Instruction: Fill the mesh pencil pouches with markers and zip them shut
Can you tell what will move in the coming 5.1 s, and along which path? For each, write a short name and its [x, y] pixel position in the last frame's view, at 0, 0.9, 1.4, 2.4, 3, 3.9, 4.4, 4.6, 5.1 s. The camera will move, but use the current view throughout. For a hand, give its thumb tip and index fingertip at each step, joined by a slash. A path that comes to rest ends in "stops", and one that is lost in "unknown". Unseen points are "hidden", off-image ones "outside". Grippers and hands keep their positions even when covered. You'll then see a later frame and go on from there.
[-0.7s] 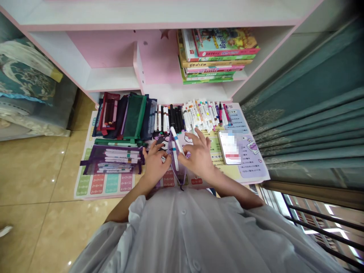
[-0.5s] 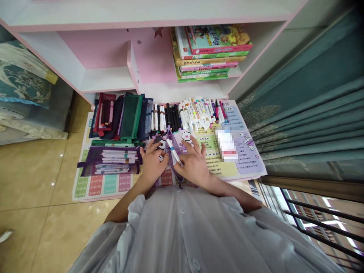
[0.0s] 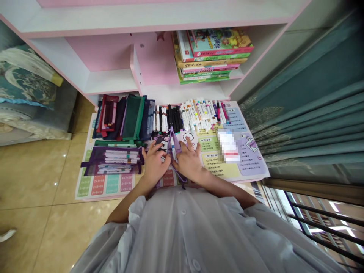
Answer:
white marker: [166, 120] [166, 120] [164, 119] [175, 151] hidden hidden hidden hidden hidden
white marker with brown band: hidden hidden hidden [166, 120] [166, 120] [167, 120] [177, 154] [177, 154] hidden
right hand: [173, 159]/[175, 158] [156, 122]/[161, 115] [161, 116]/[164, 117] [176, 160]/[178, 160] [169, 120]/[171, 121] [165, 117]/[168, 117] [177, 158]/[179, 160] [176, 159]/[177, 157] [177, 148]/[179, 150]

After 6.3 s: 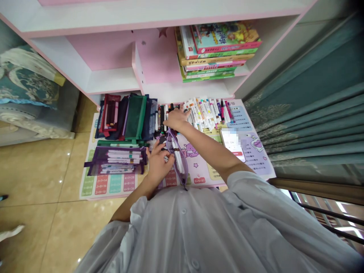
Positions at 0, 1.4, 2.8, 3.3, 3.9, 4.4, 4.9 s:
white marker: [168, 121] [178, 156] hidden hidden hidden hidden hidden
white marker: [165, 119] [165, 119] [177, 118] [178, 150] [180, 153] hidden hidden
right hand: [164, 121]/[170, 114] [176, 149]/[178, 152] [178, 127]/[179, 131] [180, 161]/[182, 163] [180, 160]/[183, 158] [191, 131]/[183, 126] [188, 135]/[185, 135]

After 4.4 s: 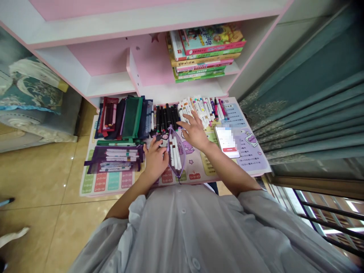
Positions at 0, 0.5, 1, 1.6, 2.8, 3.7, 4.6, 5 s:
purple mesh pencil pouch: [176, 152] [173, 154] [177, 149] [170, 146] stops
left hand: [164, 152]/[167, 154] [162, 148]/[165, 150] [167, 139]/[171, 141] [195, 141]/[191, 143] [188, 144]/[188, 142] [186, 141]/[187, 145] [180, 143]/[181, 147] [180, 143]/[180, 147]
right hand: [185, 129]/[177, 124] [183, 132]/[180, 133] [194, 145]/[192, 145] [195, 146]/[194, 144] [191, 143]/[189, 142] stops

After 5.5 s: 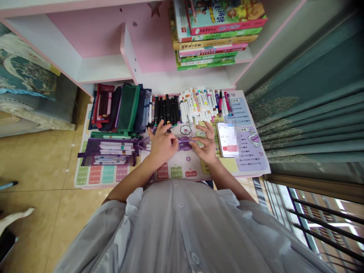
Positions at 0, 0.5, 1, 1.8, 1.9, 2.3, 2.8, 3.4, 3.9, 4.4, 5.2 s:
left hand: [175, 140]/[175, 144] [172, 140]/[172, 144] [169, 140]/[169, 143] [166, 140]/[166, 144] [165, 140]/[166, 144] [163, 140]/[163, 143] [162, 140]/[162, 144] [159, 140]/[160, 144] [155, 139]/[156, 143] [152, 139]/[152, 143] [147, 138]/[148, 142]

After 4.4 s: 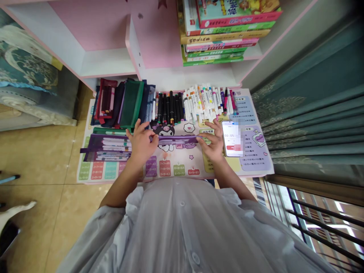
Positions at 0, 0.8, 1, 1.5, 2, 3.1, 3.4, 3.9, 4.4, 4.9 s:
purple mesh pencil pouch: [172, 140] [173, 140] [173, 139] [174, 139] [174, 138] [183, 142] [165, 142] [104, 117] [107, 107] [109, 100]
left hand: [155, 136]/[156, 140] [150, 135]/[151, 139] [148, 135]/[150, 138] [146, 134]/[146, 138] [143, 135]/[143, 139] [160, 150]/[152, 150] [140, 149]/[139, 154] [88, 124]/[94, 129] unknown
right hand: [197, 138]/[197, 137] [199, 137]/[199, 136] [199, 137]/[199, 136] [200, 136]/[200, 136] [201, 136]/[201, 136] [212, 132]/[210, 132] [188, 125]/[188, 125] [177, 128]/[179, 126] [182, 132]/[183, 132] [141, 121]/[140, 120]

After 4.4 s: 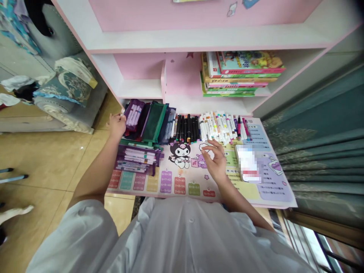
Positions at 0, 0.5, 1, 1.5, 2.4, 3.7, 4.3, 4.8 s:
purple mesh pencil pouch: [136, 121] [137, 116] stops
navy mesh pencil pouch: hidden hidden hidden hidden [152, 124] [198, 151] [197, 160] [188, 161]
green mesh pencil pouch: [154, 123] [154, 123] [154, 123] [155, 121] [162, 118] [154, 120] stops
right hand: [202, 151]/[202, 150] [164, 136]/[163, 135] [155, 132]/[152, 132] [140, 122]/[140, 125] [155, 117]/[155, 119] [205, 167]/[204, 168] [214, 159]/[214, 156] [214, 163]/[214, 161]

